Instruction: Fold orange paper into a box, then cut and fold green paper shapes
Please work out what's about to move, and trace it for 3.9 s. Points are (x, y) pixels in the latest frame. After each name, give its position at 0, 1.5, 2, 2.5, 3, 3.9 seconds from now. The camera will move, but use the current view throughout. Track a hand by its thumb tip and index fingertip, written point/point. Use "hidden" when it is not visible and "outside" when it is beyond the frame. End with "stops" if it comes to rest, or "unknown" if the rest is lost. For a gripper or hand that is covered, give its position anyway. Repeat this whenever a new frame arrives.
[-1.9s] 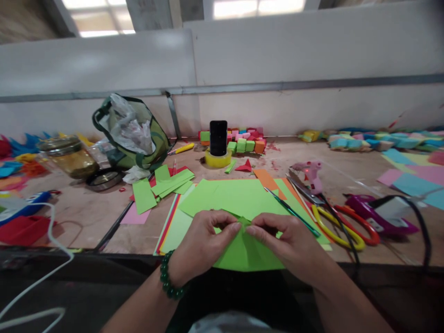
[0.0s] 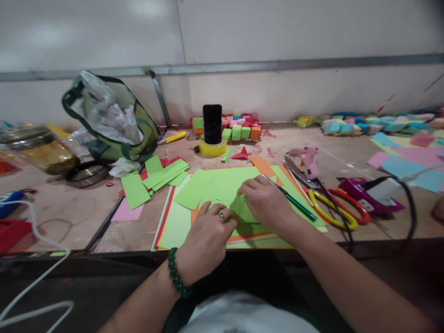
green paper square: (239, 210) (240, 210) (233, 210) (234, 212) (234, 239) (234, 236)
left hand: (224, 230)/(237, 231) (204, 226)/(208, 225) (221, 225)/(212, 200) (218, 224)/(212, 225) (241, 217)/(225, 231) (241, 217)/(224, 226)
right hand: (246, 201)/(242, 201) (280, 220)/(273, 221) (244, 217)/(250, 191) (246, 212)/(259, 218) (248, 234)/(268, 242) (248, 226)/(258, 227)

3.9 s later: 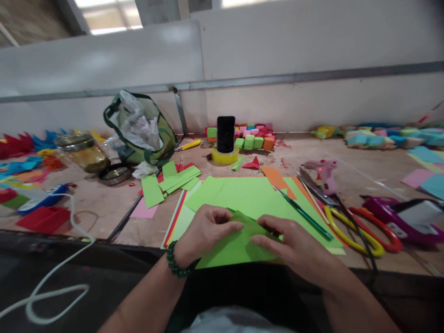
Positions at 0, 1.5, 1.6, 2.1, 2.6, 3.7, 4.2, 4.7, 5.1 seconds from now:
green paper square: (237, 244) (249, 227) (249, 226) (246, 225) (244, 225) (250, 229) (249, 229) (246, 229) (252, 229)
left hand: (245, 226)/(229, 233) (236, 222)/(244, 213) (234, 227)/(244, 221) (247, 272)/(246, 238) (244, 275)/(237, 240) (240, 268)/(235, 240) (227, 258)/(211, 228) (224, 235)/(217, 232) (234, 235)/(228, 202)
right hand: (253, 235)/(263, 238) (249, 206)/(249, 195) (250, 208)/(249, 196) (251, 208)/(248, 196) (252, 208)/(248, 197) (309, 267)/(284, 264) (312, 264)/(287, 265) (308, 262)/(287, 268) (306, 257)/(286, 263)

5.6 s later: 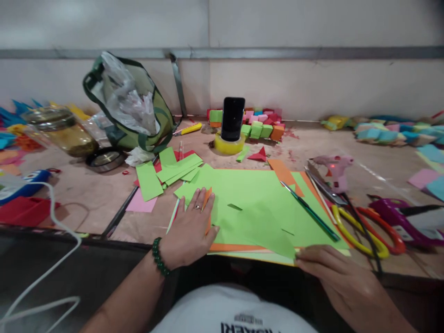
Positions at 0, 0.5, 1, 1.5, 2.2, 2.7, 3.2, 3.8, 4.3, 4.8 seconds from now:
green paper square: (253, 228) (258, 230) (260, 226) (264, 231) (260, 235) (265, 237) (262, 232) (257, 222) stops
left hand: (213, 225)/(212, 197) (234, 256)/(237, 224) (247, 237)/(239, 211) (253, 247)/(253, 219) (226, 219)/(231, 194) (221, 249)/(269, 238) outside/(323, 303) (238, 228)/(232, 239) (237, 218)/(231, 216) (238, 220)/(231, 204)
right hand: (318, 265)/(296, 267) (320, 266)/(297, 271) (315, 260)/(297, 257) (282, 219)/(283, 204) (293, 244)/(288, 246) (282, 250)/(276, 240) (290, 247)/(278, 248) (281, 223)/(284, 231) (270, 217)/(275, 201) (269, 221)/(275, 210)

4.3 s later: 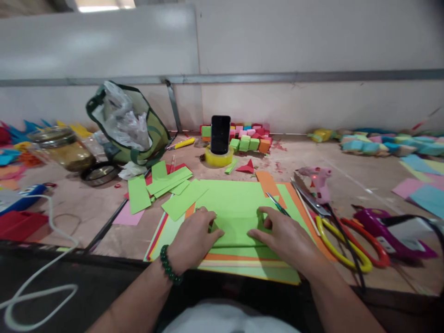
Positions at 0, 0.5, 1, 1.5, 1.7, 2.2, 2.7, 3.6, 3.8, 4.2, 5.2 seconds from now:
green paper square: (236, 231) (238, 233) (238, 233) (241, 230) (243, 231) (239, 230) (243, 232) (238, 225) (236, 225) (240, 229) (246, 223)
left hand: (220, 230)/(215, 228) (222, 232)/(216, 215) (219, 231)/(215, 218) (219, 218)/(208, 227) (219, 220)/(206, 230) (217, 222)/(205, 231) (218, 220)/(204, 232) (216, 214)/(205, 222) (216, 217)/(209, 223) (216, 221)/(227, 222) (225, 211)/(217, 214)
right hand: (253, 229)/(259, 212) (253, 232)/(258, 222) (253, 233)/(257, 223) (262, 222)/(268, 210) (265, 221)/(272, 199) (269, 219)/(272, 198) (269, 221)/(274, 215) (261, 213)/(266, 218) (257, 219)/(258, 214) (256, 222)/(255, 208) (276, 216)/(285, 203)

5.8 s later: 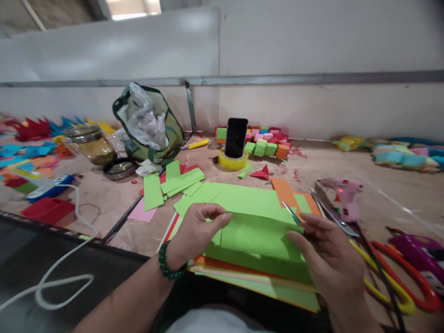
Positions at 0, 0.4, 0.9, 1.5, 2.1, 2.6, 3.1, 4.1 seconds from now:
green paper square: (257, 236) (251, 244) (252, 244) (249, 247) (255, 250) (250, 249) (246, 245) (247, 250)
left hand: (232, 216)/(224, 227) (225, 226)/(222, 233) (226, 240)/(245, 250) (224, 255)/(243, 267) (222, 260)/(236, 268) (233, 285)/(236, 274) (216, 283)/(220, 261) (222, 244)/(223, 210)
right hand: (291, 231)/(300, 216) (271, 236)/(271, 224) (270, 238)/(261, 225) (258, 265)/(242, 265) (285, 280)/(268, 283) (265, 273)/(253, 274) (272, 275)/(254, 274) (269, 250)/(271, 225)

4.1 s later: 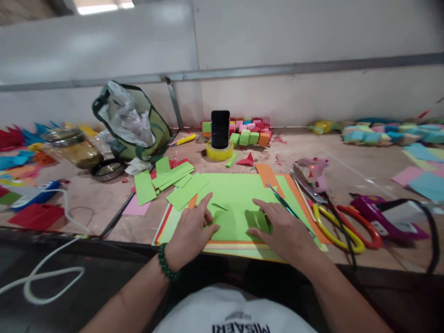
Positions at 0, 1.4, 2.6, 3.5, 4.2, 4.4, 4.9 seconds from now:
green paper square: (236, 225) (236, 224) (241, 218) (242, 219) (244, 229) (243, 228) (248, 224)
left hand: (214, 224)/(213, 195) (218, 236)/(228, 234) (218, 213)/(218, 207) (227, 216)/(218, 204) (228, 224)/(223, 204) (227, 219)/(220, 194) (223, 212)/(217, 225)
right hand: (255, 222)/(255, 201) (260, 241)/(246, 235) (259, 223)/(267, 200) (261, 219)/(263, 202) (259, 226)/(267, 230) (264, 225)/(273, 232) (264, 221)/(267, 220)

